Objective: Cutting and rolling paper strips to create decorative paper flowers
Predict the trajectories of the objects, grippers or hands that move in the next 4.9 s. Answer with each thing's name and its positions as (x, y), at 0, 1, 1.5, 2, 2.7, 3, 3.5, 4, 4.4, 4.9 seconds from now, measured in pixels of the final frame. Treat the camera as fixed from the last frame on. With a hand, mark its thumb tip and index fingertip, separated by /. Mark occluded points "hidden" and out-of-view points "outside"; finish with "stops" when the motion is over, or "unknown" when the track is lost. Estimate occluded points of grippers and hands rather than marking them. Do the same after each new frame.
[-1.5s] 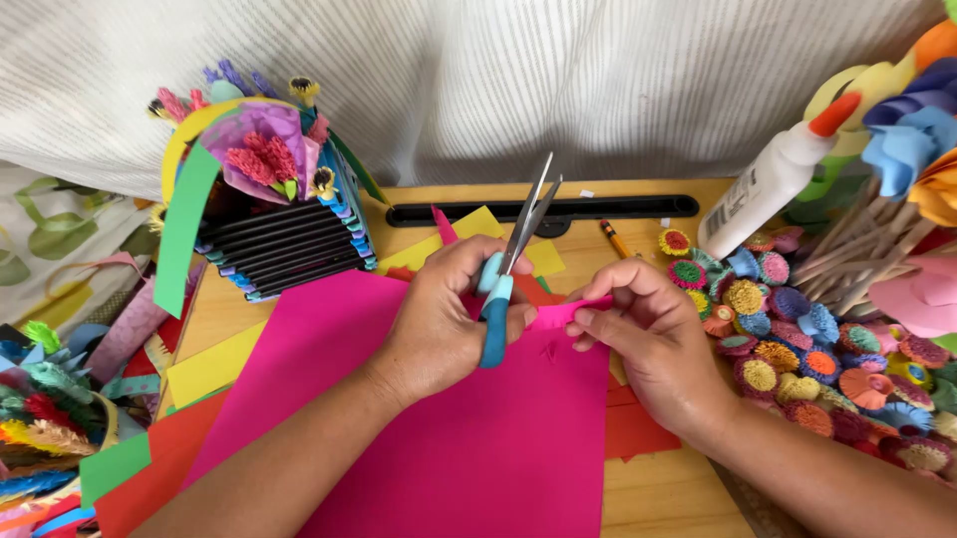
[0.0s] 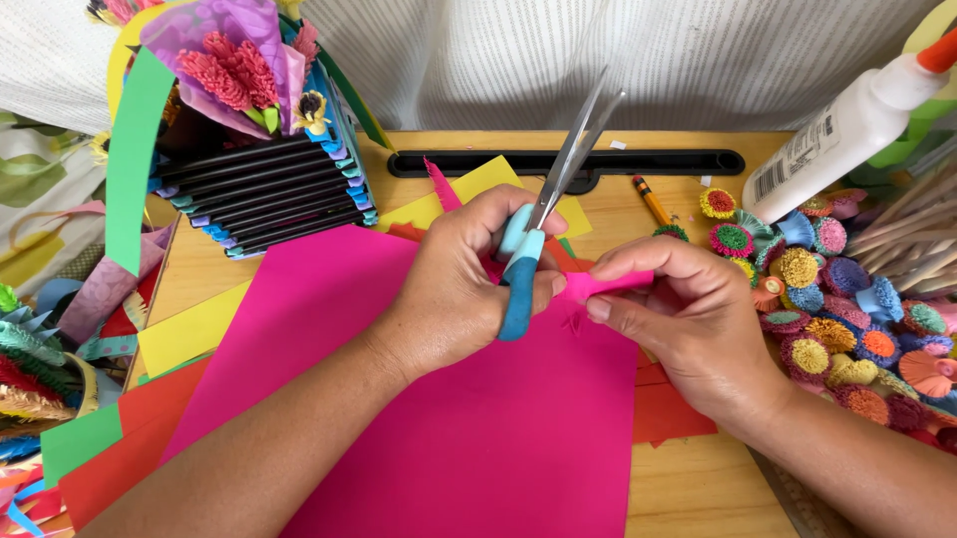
blue-handled scissors: (540, 214) (542, 208) (549, 217) (549, 214) (544, 206) (547, 213) (459, 163) (617, 347) (614, 331) (619, 328)
fringed pink paper strip: (576, 285) (578, 289) (583, 288) (586, 290) (584, 289) (584, 292) (612, 242) (687, 184) (687, 198) (664, 224)
left hand: (564, 282)/(557, 234) (573, 285)/(561, 237) (572, 285)/(564, 239) (579, 294)/(570, 246) (574, 286)/(566, 239) (573, 291)/(568, 247) (574, 205)/(516, 144) (661, 434)/(578, 372) (654, 429)/(577, 397) (623, 418)/(586, 390)
right hand: (593, 307)/(599, 281) (588, 308)/(599, 237) (593, 315)/(618, 201) (583, 317)/(610, 205) (589, 310)/(606, 213) (583, 312)/(593, 224) (642, 266)/(650, 217) (724, 217)/(726, 182) (724, 233)/(728, 195) (700, 256)/(708, 220)

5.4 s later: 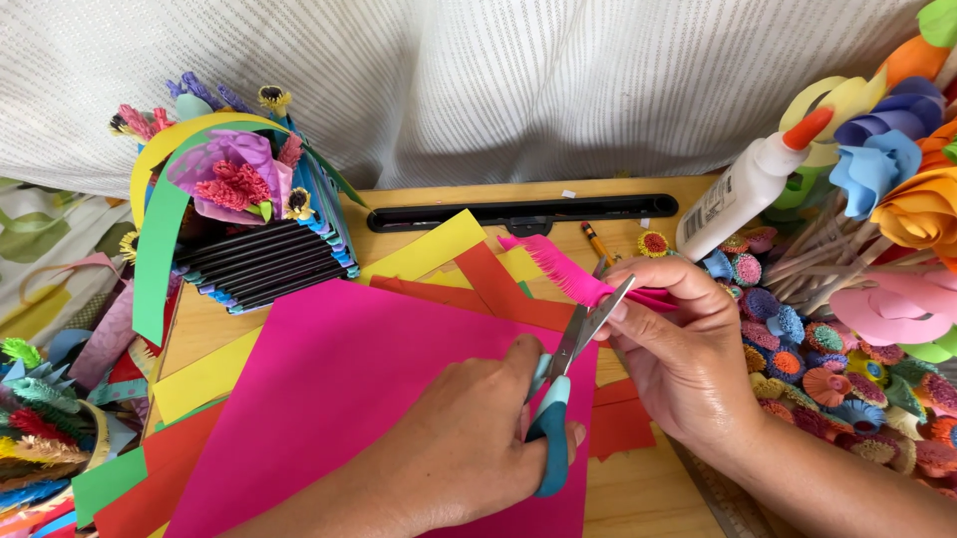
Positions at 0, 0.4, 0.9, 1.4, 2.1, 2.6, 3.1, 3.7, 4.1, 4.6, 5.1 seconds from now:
fringed pink paper strip: (580, 284) (572, 284) (571, 283) (571, 282) (574, 279) (573, 279) (572, 279) (572, 278) (573, 278) (573, 279) (591, 266)
left hand: (576, 432)/(541, 414) (571, 430)/(537, 409) (573, 428)/(538, 410) (559, 423)/(533, 411) (561, 431)/(531, 414) (550, 422)/(529, 410) (549, 415)/(531, 407) (553, 411)/(529, 405) (547, 409)/(529, 404) (550, 406)/(529, 403) (550, 435)/(526, 405)
right hand: (612, 311)/(617, 285) (605, 315)/(614, 289) (605, 314)/(614, 290) (606, 312)/(618, 290) (613, 309)/(614, 284) (611, 308)/(620, 285) (610, 306)/(619, 283) (609, 305)/(617, 280) (608, 304)/(617, 280) (607, 304)/(618, 283) (631, 293)/(634, 273)

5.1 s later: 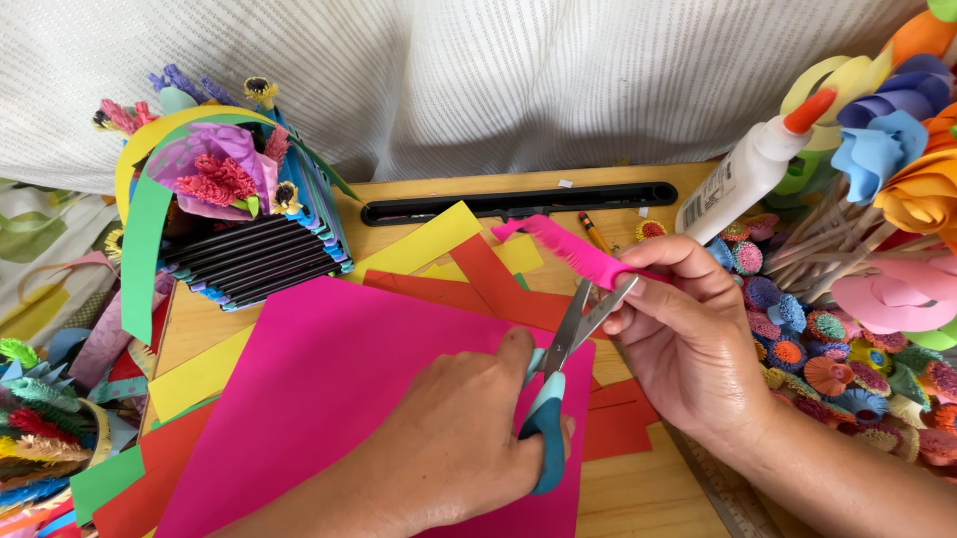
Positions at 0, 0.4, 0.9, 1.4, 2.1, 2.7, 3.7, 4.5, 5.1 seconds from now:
fringed pink paper strip: (585, 257) (582, 263) (576, 267) (572, 271) (568, 270) (567, 271) (564, 273) (575, 260) (569, 266)
left hand: (545, 428)/(521, 399) (551, 422)/(523, 383) (540, 424)/(523, 386) (544, 415)/(522, 382) (534, 411)/(520, 383) (534, 406)/(520, 386) (541, 397)/(520, 392) (529, 417)/(514, 385) (535, 411)/(516, 382)
right hand: (626, 284)/(628, 264) (624, 291)/(623, 268) (621, 294)/(616, 273) (607, 305)/(612, 279) (604, 306)/(616, 283) (603, 305)/(611, 280) (602, 303)/(615, 283) (614, 292)/(617, 268) (607, 298)/(614, 277)

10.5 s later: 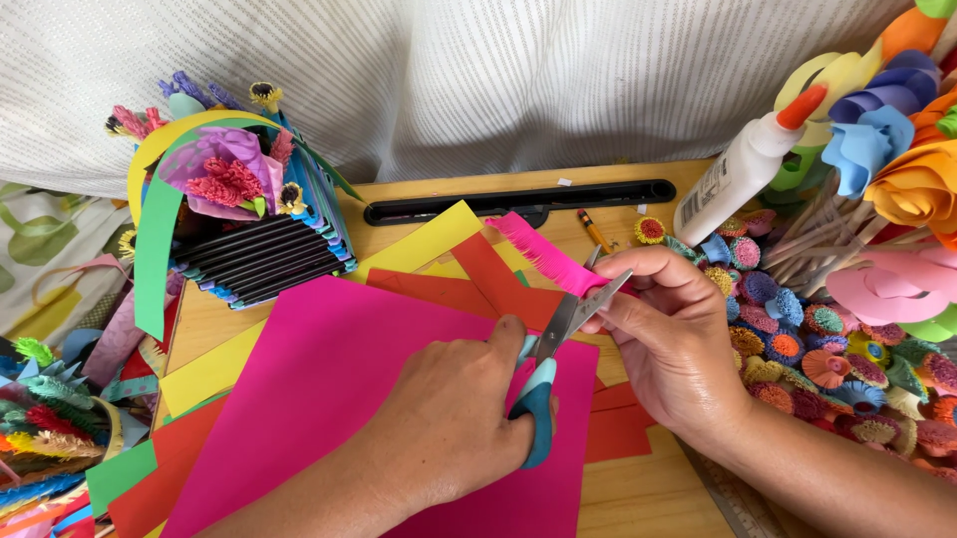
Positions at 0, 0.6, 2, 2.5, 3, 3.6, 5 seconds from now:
left hand: (519, 409)/(511, 370) (539, 402)/(512, 379) (540, 406)/(509, 384) (538, 400)/(509, 383) (530, 403)/(507, 387) stops

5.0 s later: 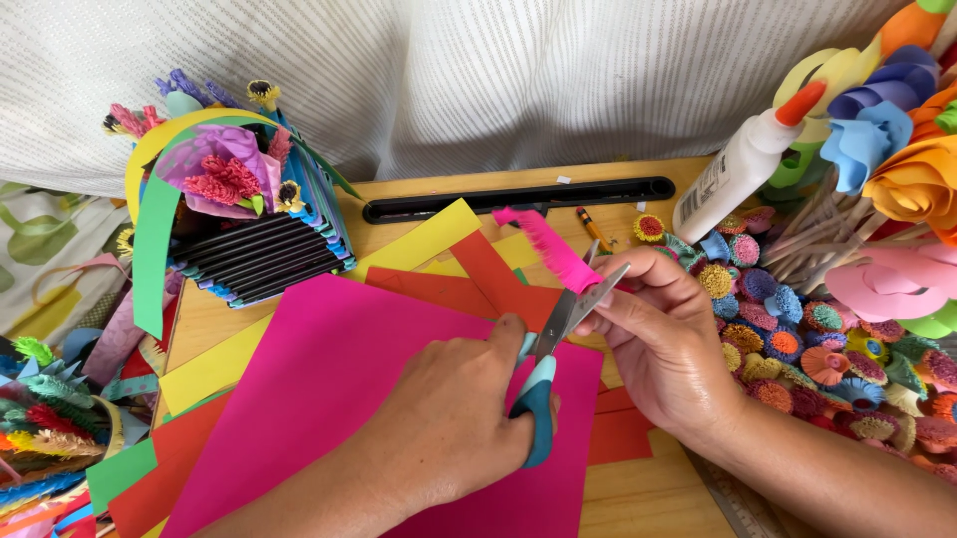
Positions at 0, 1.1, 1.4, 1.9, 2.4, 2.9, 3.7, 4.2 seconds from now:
blue-handled scissors: (546, 345) (545, 346) (545, 342) (530, 321) (549, 346) stops
left hand: (528, 405)/(511, 372) (545, 398)/(511, 375) (538, 399)/(508, 380) (559, 386)/(510, 375) (561, 405)/(524, 384) (561, 405)/(523, 386) (557, 400)/(522, 386) (550, 393)/(523, 386)
right hand: (595, 296)/(599, 282) (608, 293)/(612, 282) (604, 292)/(611, 283) (611, 278)/(611, 265) (625, 281)/(628, 259) (611, 299)/(621, 272) (602, 302)/(612, 276) (603, 301)/(613, 275)

